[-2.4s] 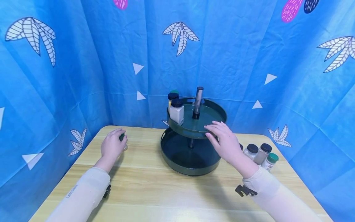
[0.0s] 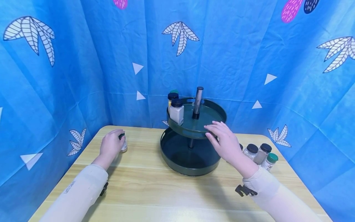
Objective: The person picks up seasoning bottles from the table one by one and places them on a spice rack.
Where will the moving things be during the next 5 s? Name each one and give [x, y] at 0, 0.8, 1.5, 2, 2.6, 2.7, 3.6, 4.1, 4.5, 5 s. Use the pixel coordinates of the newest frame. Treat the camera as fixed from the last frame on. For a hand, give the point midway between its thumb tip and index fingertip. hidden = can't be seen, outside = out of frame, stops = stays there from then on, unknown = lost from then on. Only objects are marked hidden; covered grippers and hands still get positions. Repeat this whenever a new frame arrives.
small green-capped seasoning bottle: [123, 142] [123, 144] [127, 143] [130, 142] [135, 141] [135, 140] [144, 138] [148, 136] [151, 134] [155, 131]
left hand: [121, 134] [121, 135] [125, 134] [129, 133] [134, 132] [135, 131] [144, 129] [148, 127] [151, 125] [155, 122]

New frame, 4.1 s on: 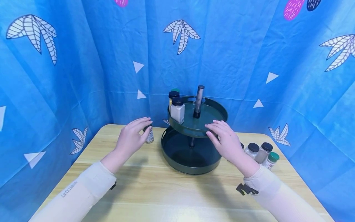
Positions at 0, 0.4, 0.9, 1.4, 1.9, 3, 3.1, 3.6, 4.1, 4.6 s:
small green-capped seasoning bottle: [149, 134] [153, 132] [156, 130] [162, 126] [167, 120] [181, 115] [182, 115] [184, 116] [185, 118] [186, 119]
left hand: [149, 125] [152, 123] [156, 120] [162, 116] [165, 110] [179, 104] [180, 105] [183, 106] [186, 110] [188, 111]

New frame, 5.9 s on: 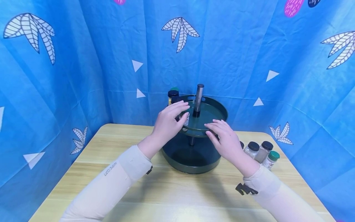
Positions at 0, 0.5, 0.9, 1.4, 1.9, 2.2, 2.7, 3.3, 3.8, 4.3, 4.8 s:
left hand: [187, 110] [185, 111] [181, 112] [178, 116] [176, 121] [175, 126] [174, 132] [171, 137] [171, 141] [170, 145] [169, 149]

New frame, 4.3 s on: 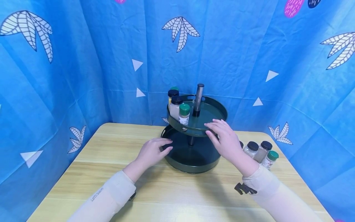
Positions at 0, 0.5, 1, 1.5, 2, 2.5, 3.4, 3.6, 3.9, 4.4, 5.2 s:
left hand: [170, 145] [169, 149] [169, 152] [169, 157] [169, 159] stops

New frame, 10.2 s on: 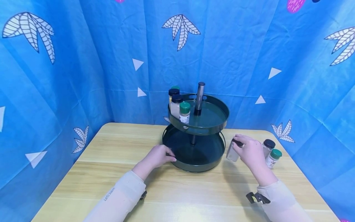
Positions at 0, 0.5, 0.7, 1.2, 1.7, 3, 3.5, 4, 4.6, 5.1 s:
square black-capped seasoning jar: [234, 150] [229, 148] [226, 147] [220, 146] [215, 146] [205, 144] [202, 143] [201, 144] [201, 146] [199, 149]
right hand: [233, 140] [228, 137] [225, 137] [218, 137] [212, 138] [202, 137] [200, 137] [199, 138] [196, 138] [195, 141]

